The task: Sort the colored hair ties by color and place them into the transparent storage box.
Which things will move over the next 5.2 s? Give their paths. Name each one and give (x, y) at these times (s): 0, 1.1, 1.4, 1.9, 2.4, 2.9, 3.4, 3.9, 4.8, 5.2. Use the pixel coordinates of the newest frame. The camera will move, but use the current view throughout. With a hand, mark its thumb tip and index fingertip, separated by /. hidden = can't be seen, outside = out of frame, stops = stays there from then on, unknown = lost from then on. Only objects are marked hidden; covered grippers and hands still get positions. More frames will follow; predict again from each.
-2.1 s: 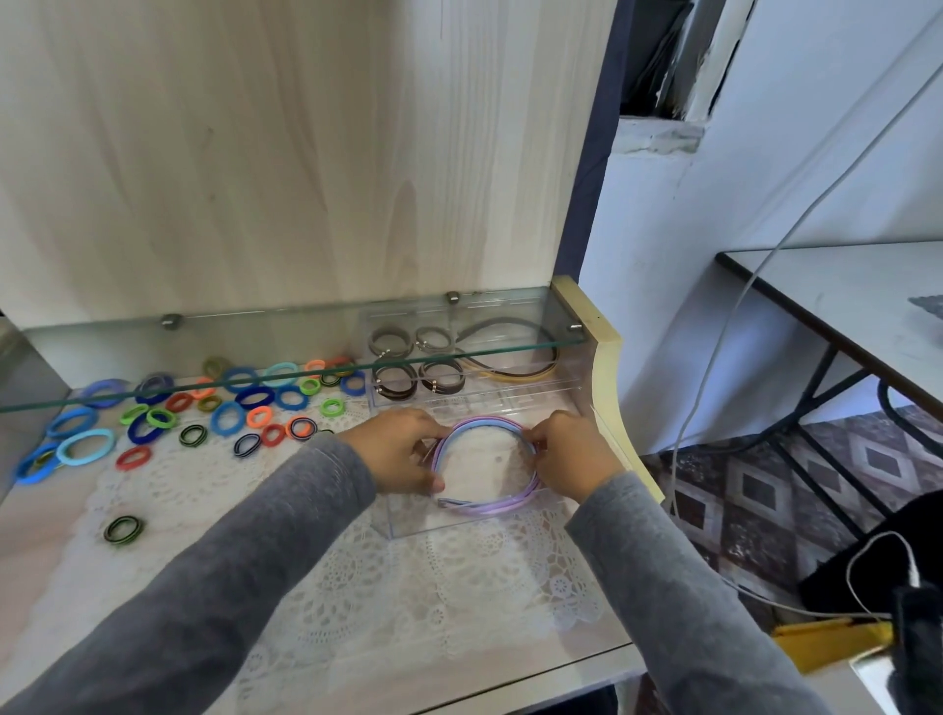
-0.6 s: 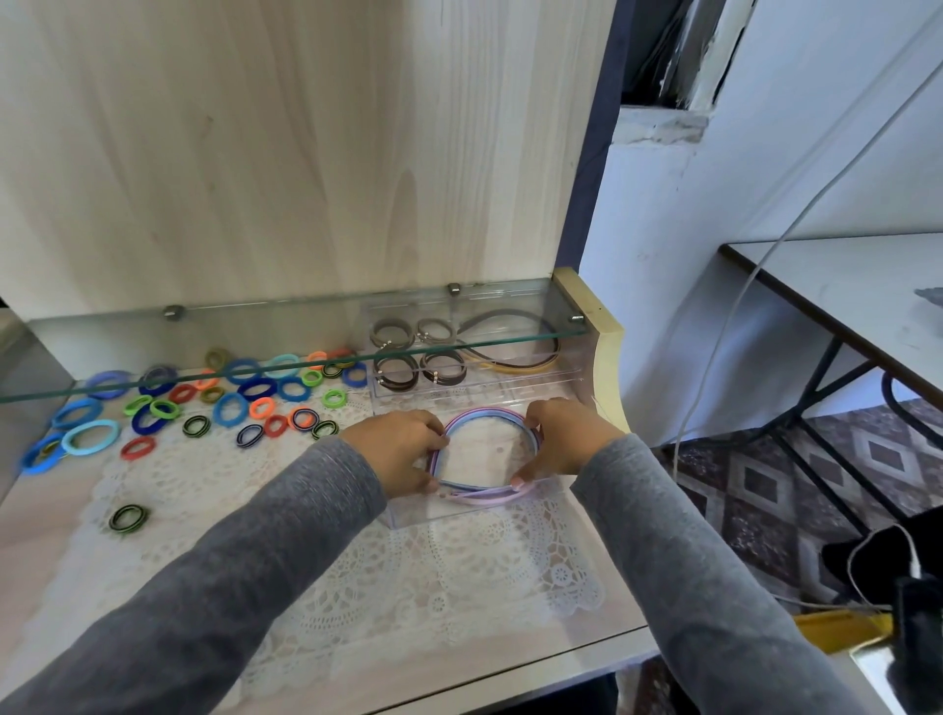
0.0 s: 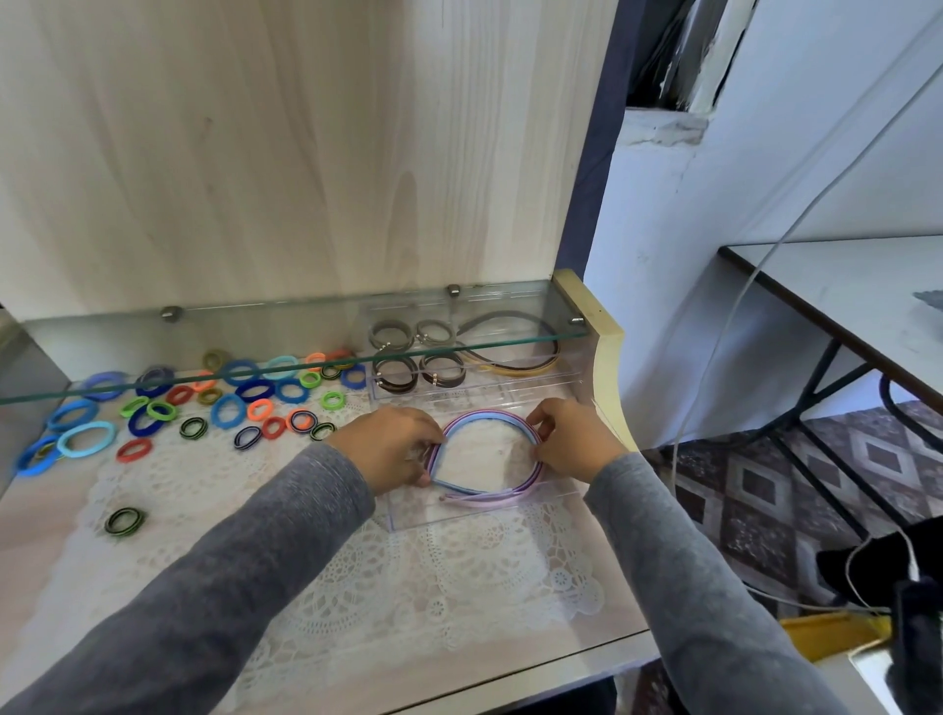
bundle of pastel headbands: (483, 458) (477, 458) (516, 449) (533, 450) (556, 445) stops
dark green striped hair tie: (124, 522) (124, 522) (124, 522) (124, 522) (124, 522) (124, 522) (142, 511) (214, 505) stops
dark green striped hair tie: (323, 432) (323, 432) (323, 432) (323, 432) (323, 432) (323, 432) (310, 449) (310, 447) (216, 498) (226, 502)
left hand: (429, 471)/(450, 426) (438, 437)/(442, 411) (435, 446)/(440, 412) (443, 436)/(451, 408) (263, 470)/(271, 446) (121, 528)/(124, 494) (146, 534)/(148, 525) (205, 519)/(220, 510) (110, 477)/(104, 455) (113, 478)/(122, 458)
right hand: (536, 449)/(527, 422) (494, 427)/(494, 428) (534, 414)/(538, 418) (548, 415)/(552, 413) (354, 439)/(347, 414) (297, 480)/(311, 445) (311, 464)/(324, 457) (317, 464)/(315, 458) (215, 510)/(219, 488) (288, 449)/(294, 418)

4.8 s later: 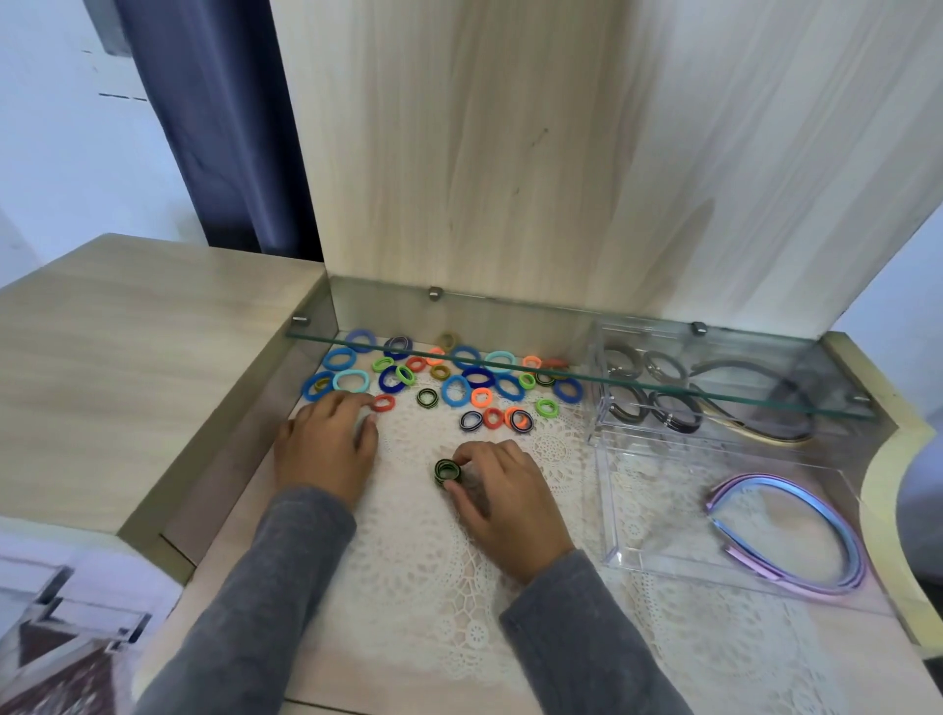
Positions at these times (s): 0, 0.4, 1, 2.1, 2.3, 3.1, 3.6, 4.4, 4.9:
dark green striped hair tie: (446, 469) (449, 474) (449, 474) (449, 474) (449, 474) hidden hidden (454, 480) (504, 489)
red hair tie: (382, 402) (382, 402) (387, 417) (449, 469) (451, 470) (448, 469) hidden hidden hidden
black striped hair tie: (520, 420) (520, 420) (520, 422) (488, 439) (488, 440) (446, 463) (446, 462) (456, 469) (476, 492)
left hand: (366, 420)/(362, 400) (366, 422)/(373, 406) (376, 431)/(378, 422) (429, 470)/(444, 470) (429, 471)/(447, 465) (389, 461)/(408, 434) (390, 462)/(408, 433) (385, 464)/(397, 442) (443, 508)/(481, 471)
right hand: (451, 481)/(458, 462) (510, 443)/(519, 415) (519, 436)/(519, 423) (492, 453)/(491, 449) (491, 453)/(492, 449) (448, 472)/(455, 456) (442, 486)/(451, 468) (455, 497)/(457, 470) (475, 495)/(469, 491)

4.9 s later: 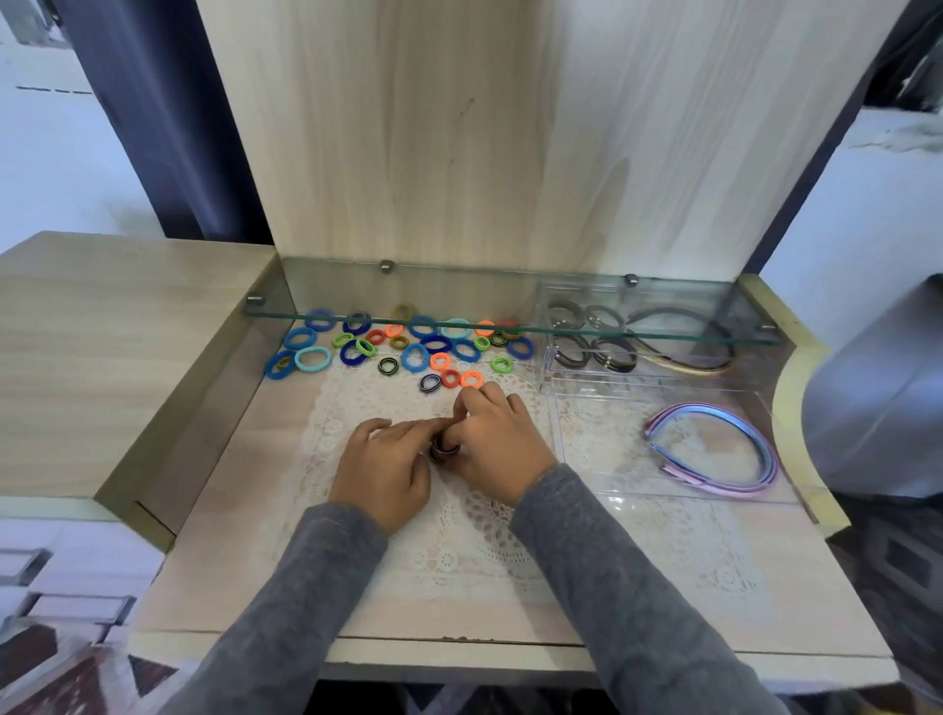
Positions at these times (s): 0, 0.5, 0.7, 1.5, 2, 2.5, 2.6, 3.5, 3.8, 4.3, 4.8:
dark green striped hair tie: (469, 439) (520, 441) (567, 436) (575, 464) hidden hidden hidden hidden hidden hidden hidden
red hair tie: hidden (524, 435) (571, 431) (579, 457) hidden hidden hidden hidden hidden hidden hidden
black striped hair tie: (442, 444) (527, 428) (574, 423) (580, 450) (583, 462) stops
left hand: (412, 460)/(446, 425) (488, 439)/(523, 411) (531, 434)/(572, 405) (541, 445)/(569, 417) (544, 460)/(568, 448) (550, 477)/(577, 467) (549, 478)/(579, 467) (575, 487)/(583, 435) (566, 481)/(576, 431) (491, 417)/(496, 386) (426, 402)/(423, 379)
right hand: (441, 445)/(435, 443) (518, 439)/(515, 423) (568, 437)/(562, 420) (573, 461)/(566, 449) (602, 455)/(565, 459) (623, 452)/(573, 467) (633, 439)/(582, 452) (625, 446)/(581, 452) (593, 453)/(578, 447) (581, 413)/(559, 394) (478, 399)/(479, 364)

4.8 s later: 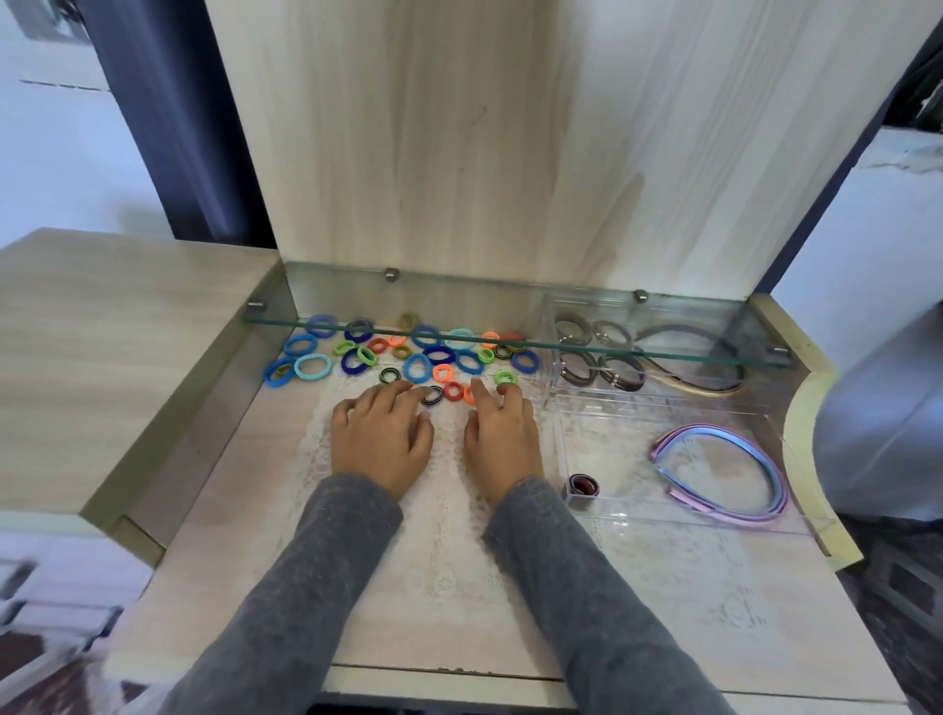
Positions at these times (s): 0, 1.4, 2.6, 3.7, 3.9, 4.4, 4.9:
orange hair tie: (471, 395) (432, 422) (419, 433) (419, 433) (419, 433) hidden hidden
dark green striped hair tie: (390, 376) (390, 376) (391, 386) (419, 431) (419, 431) hidden hidden
red hair tie: (452, 391) (452, 391) (458, 407) (425, 415) (420, 420) (421, 428) (426, 431)
left hand: (422, 413)/(420, 390) (395, 438)/(405, 422) (387, 393)/(381, 387) (395, 429)/(407, 415) (382, 436)/(401, 411) (378, 443)/(405, 406) (393, 437)/(411, 410)
right hand: (476, 412)/(477, 375) (441, 422)/(444, 422) (458, 412)/(463, 405) (441, 421)/(437, 416) (438, 426)/(433, 422) (434, 449)/(425, 431) (435, 449)/(425, 432)

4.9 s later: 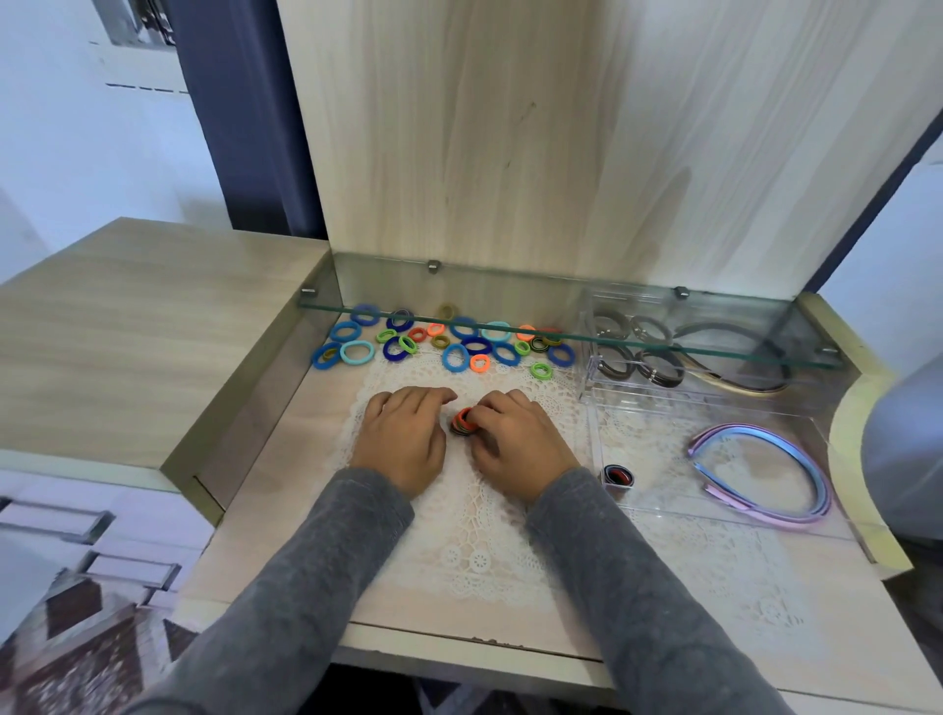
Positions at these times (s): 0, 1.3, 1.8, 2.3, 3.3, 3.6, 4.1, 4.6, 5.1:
red hair tie: (466, 419) (637, 438) (644, 462) (650, 482) stops
left hand: (434, 422)/(451, 398) (600, 449)/(629, 426) (618, 460)/(641, 436) (624, 498)/(653, 454) (617, 504)/(647, 482) (642, 496)/(636, 450) (651, 509)/(622, 477) (652, 507)/(620, 479) (653, 505)/(626, 471)
right hand: (474, 436)/(464, 420) (631, 448)/(623, 431) (644, 472)/(627, 461) (677, 479)/(629, 472) (707, 455)/(648, 469) (684, 466)/(647, 468) (669, 462)/(643, 457) (678, 456)/(658, 457) (668, 459)/(651, 464)

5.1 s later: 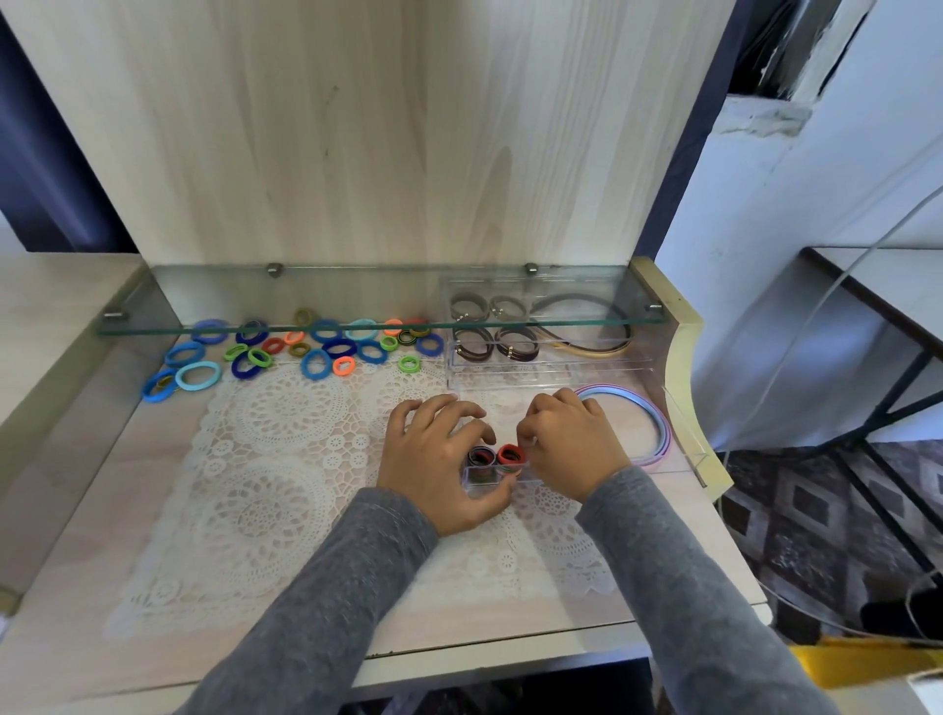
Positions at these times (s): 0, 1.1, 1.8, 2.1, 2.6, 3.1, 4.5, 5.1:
orange hair tie: (343, 366) (343, 366) (342, 368) (343, 376) (309, 415) (300, 421) stops
lime green hair tie: (410, 364) (410, 364) (401, 367) (395, 374) (376, 380) (315, 407) (304, 415) (304, 415)
lime green hair tie: (259, 357) (259, 357) (259, 357) (259, 357) (259, 357) (259, 357) (256, 361) (284, 392)
lime green hair tie: (387, 343) (387, 343) (387, 343) (387, 343) (387, 343) (387, 343) hidden (357, 354)
left hand: (513, 478)/(489, 449) (281, 410)/(279, 389) (335, 384)/(333, 358) (342, 392)/(341, 378) (307, 421)/(307, 414) (258, 413)/(267, 397) (250, 368)/(255, 358) (284, 408)/(286, 400)
right hand: (526, 430)/(514, 438) (368, 402)/(394, 355) (383, 388)/(400, 372) (392, 392)/(397, 380) (383, 395)/(386, 386) (315, 412)/(316, 401) (378, 345)/(387, 348) (364, 360)/(362, 356)

